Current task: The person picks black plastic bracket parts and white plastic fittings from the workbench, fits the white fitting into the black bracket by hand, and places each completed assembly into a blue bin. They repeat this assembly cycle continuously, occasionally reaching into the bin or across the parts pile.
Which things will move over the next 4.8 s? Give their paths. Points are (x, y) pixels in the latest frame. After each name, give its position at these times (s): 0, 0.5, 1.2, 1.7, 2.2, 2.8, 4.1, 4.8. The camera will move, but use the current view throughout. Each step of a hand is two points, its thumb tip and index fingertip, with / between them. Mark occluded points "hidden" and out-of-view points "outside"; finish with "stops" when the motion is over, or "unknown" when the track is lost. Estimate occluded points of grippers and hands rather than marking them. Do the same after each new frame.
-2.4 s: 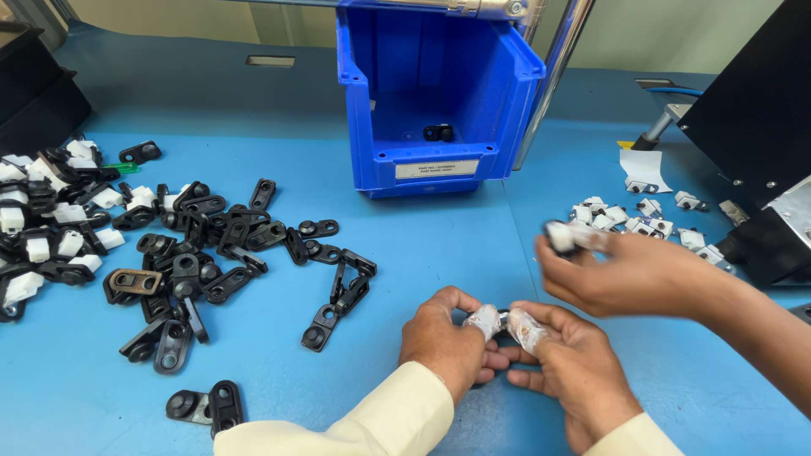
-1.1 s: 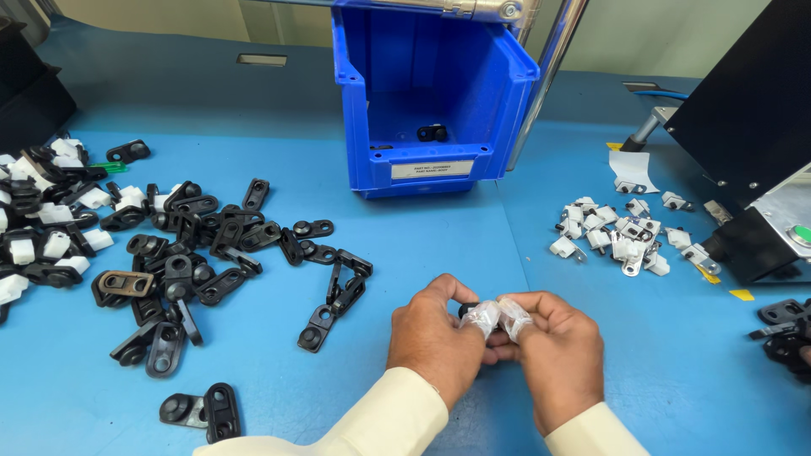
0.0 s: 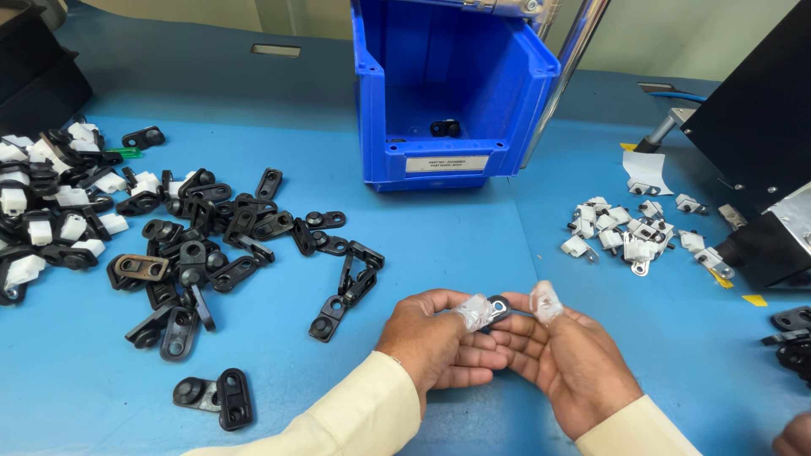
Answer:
black bracket with white fitting: (494, 310) (489, 313) (404, 119) stops
black plastic bracket: (360, 286) (360, 286) (361, 281) (418, 279) (454, 316) (451, 333) hidden (491, 337)
white fitting with metal tab: (577, 247) (577, 247) (577, 247) (575, 251) (555, 267) (511, 318) (496, 332) (505, 321)
left hand: (476, 310)/(484, 313) (460, 330)/(476, 311) (334, 300)/(339, 272) (402, 292)/(402, 279) (445, 334)/(432, 338) (448, 314)/(440, 313) (474, 332)/(468, 325) (478, 334)/(467, 317)
right hand: (542, 287)/(506, 309) (511, 311)/(498, 318) (505, 303)/(498, 280) (584, 266)/(590, 247) (557, 282)/(565, 259) (508, 332)/(517, 300) (492, 339)/(496, 308) (511, 321)/(499, 312)

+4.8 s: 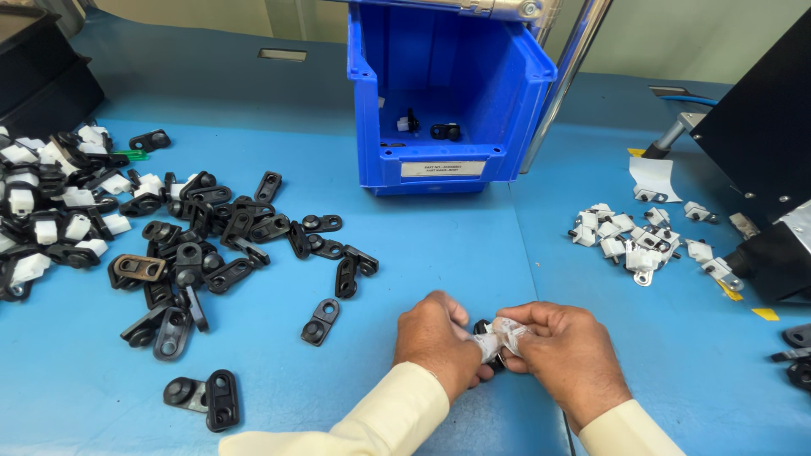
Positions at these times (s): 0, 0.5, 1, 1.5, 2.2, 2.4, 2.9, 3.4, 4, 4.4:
black plastic bracket: (489, 346) (490, 352) (482, 350) (482, 338) (481, 321) (474, 331) (469, 331) stops
white fitting with metal tab: (504, 329) (498, 329) (499, 329) (495, 331) (497, 319) (486, 321) (473, 319) (472, 331) stops
left hand: (476, 342)/(466, 325) (474, 346)/(470, 342) (458, 333)/(469, 340) (479, 338)/(464, 336) (479, 345)/(467, 335) (492, 352)/(477, 305) (467, 346)/(471, 313) (453, 365)/(469, 315) (460, 355)/(465, 313) (456, 360)/(464, 302)
right hand: (511, 329)/(500, 320) (505, 328)/(497, 319) (510, 335)/(494, 313) (502, 336)/(499, 316) (509, 311)/(501, 316) (492, 316)/(497, 317) (496, 322)/(489, 338) (495, 332)/(481, 341) (490, 338)/(476, 347) (493, 344)/(479, 343)

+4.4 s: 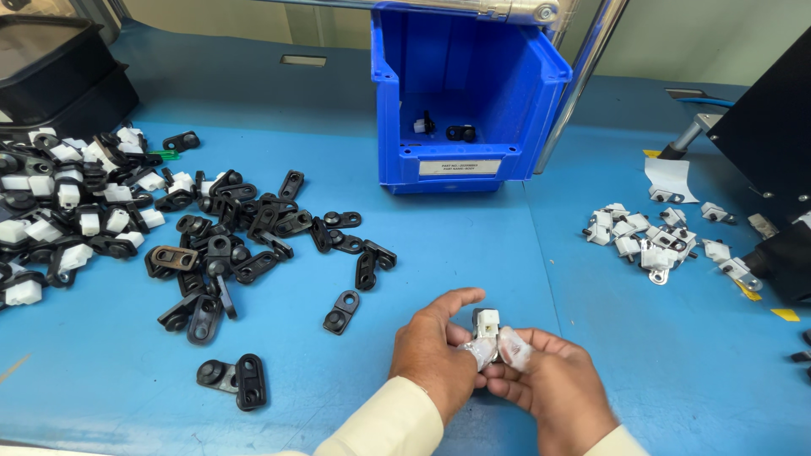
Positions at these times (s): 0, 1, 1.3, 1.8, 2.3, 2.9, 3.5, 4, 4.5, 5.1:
black plastic bracket: (480, 328) (482, 318) (480, 321) (503, 332) (504, 303) (499, 311) (495, 312) (497, 338) (492, 327) (473, 136)
white fitting with metal tab: (488, 322) (477, 311) (482, 318) hidden hidden hidden hidden (496, 330) (499, 327) (465, 140)
left hand: (471, 355)/(479, 298) (493, 325)/(473, 304) (492, 341)/(480, 309) (494, 326)/(502, 321) (492, 310)/(494, 299) (497, 306)/(498, 315) (488, 317)/(491, 305) (474, 313)/(491, 331) (500, 355)/(483, 295) (402, 308)/(401, 292)
right hand: (507, 342)/(494, 341) (521, 323)/(500, 335) (517, 336)/(504, 336) (524, 325)/(512, 333) (562, 294)/(544, 309) (537, 320)/(518, 324) (519, 343)/(505, 326) (526, 324)/(516, 320) (519, 308)/(503, 315) (523, 144)/(516, 125)

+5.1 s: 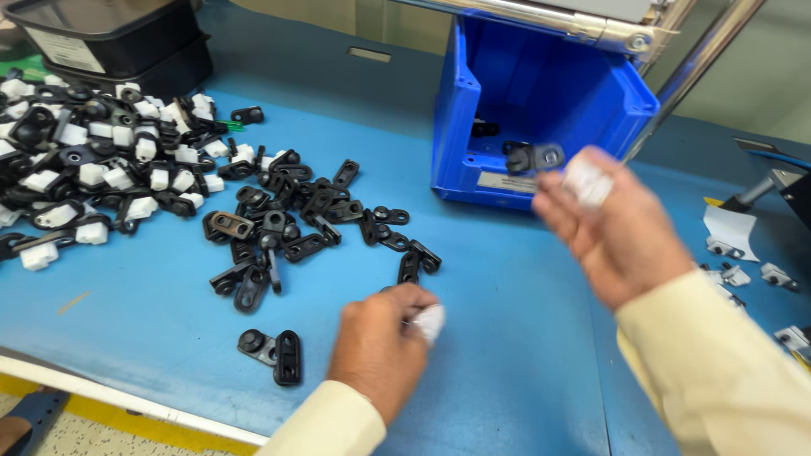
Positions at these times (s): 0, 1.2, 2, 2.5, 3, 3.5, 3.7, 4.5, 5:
black plastic bracket: (426, 256) (510, 364) (503, 362) (499, 355) (509, 393) (519, 396) (515, 395) (504, 409) (498, 391)
white fitting with metal tab: hidden (599, 338) (586, 356) (564, 370) (544, 372) (532, 373) (530, 374) (513, 383) (510, 375)
left hand: (438, 316)/(438, 300) (491, 366)/(499, 352) (492, 346)/(490, 338) (500, 376)/(498, 351) (505, 367)/(497, 364) (493, 371)/(489, 366) (491, 374)/(490, 367) (492, 367)/(493, 364) (471, 366)/(484, 359)
right hand: (587, 173)/(581, 153) (633, 368)/(634, 342) (592, 373)/(592, 347) (556, 387)/(573, 354) (552, 389)/(553, 367) (531, 385)/(546, 369) (527, 384)/(544, 365) (516, 394)/(513, 364) (522, 392)/(514, 365)

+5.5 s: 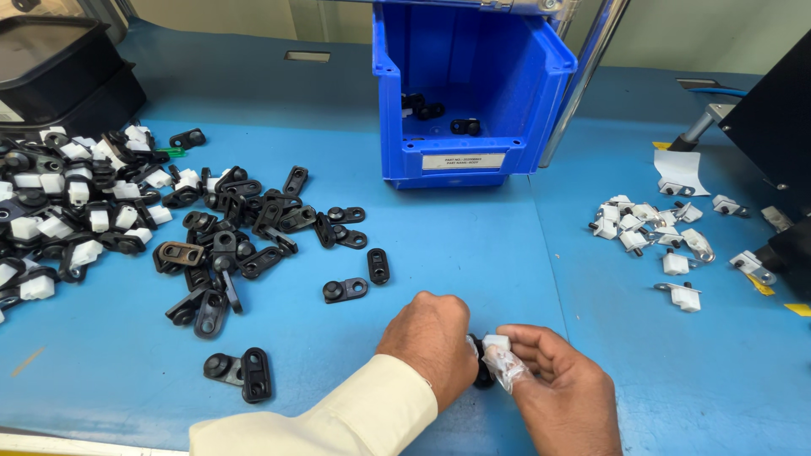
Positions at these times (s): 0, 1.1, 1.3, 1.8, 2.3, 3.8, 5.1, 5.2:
black plastic bracket: (480, 364) (482, 383) (481, 381) (473, 373) (466, 379) (465, 344) stops
white fitting with metal tab: (495, 345) (485, 354) (486, 352) (485, 353) (478, 361) (485, 342) (477, 345) (478, 343)
left hand: (461, 352)/(449, 350) (458, 362)/(458, 355) (453, 358)/(456, 349) (452, 354)/(456, 344) (456, 358)/(450, 347) (457, 359)/(446, 344) (444, 367)/(439, 362) (442, 363)/(442, 356)
right hand: (508, 366)/(504, 338) (486, 360)/(488, 347) (480, 352)/(486, 339) (487, 365)/(492, 334) (483, 369)/(481, 340) (494, 335)/(485, 337) (488, 346)/(478, 336) (489, 352)/(477, 334)

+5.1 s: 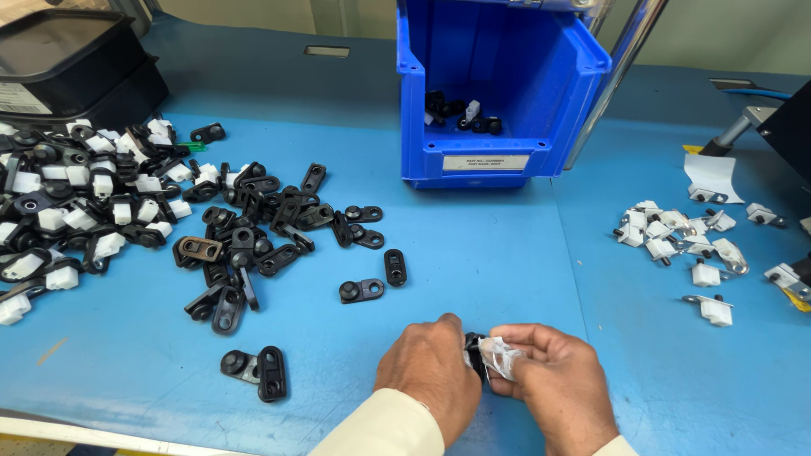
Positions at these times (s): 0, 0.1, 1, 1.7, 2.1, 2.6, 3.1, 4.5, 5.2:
black plastic bracket: (475, 353) (477, 354) (487, 353) (508, 364) (502, 349) (482, 350) (482, 341) hidden (490, 346)
white fitting with metal tab: (492, 350) (493, 348) (504, 359) (528, 350) (524, 342) (492, 345) (501, 336) (500, 348) (497, 330)
left hand: (458, 372)/(453, 366) (456, 367)/(456, 360) (479, 372)/(471, 359) (490, 350)/(497, 337) (480, 355)/(494, 333) (472, 363)/(478, 341) (490, 363)/(478, 338) (484, 359)/(467, 352) (473, 347)/(483, 321)
right hand: (503, 351)/(493, 341) (504, 358)/(493, 339) (518, 382)/(507, 345) (531, 360)/(536, 332) (531, 355)/(537, 328) (516, 373)/(509, 329) (522, 365)/(514, 320) (505, 361)/(501, 326) (503, 340)/(503, 313)

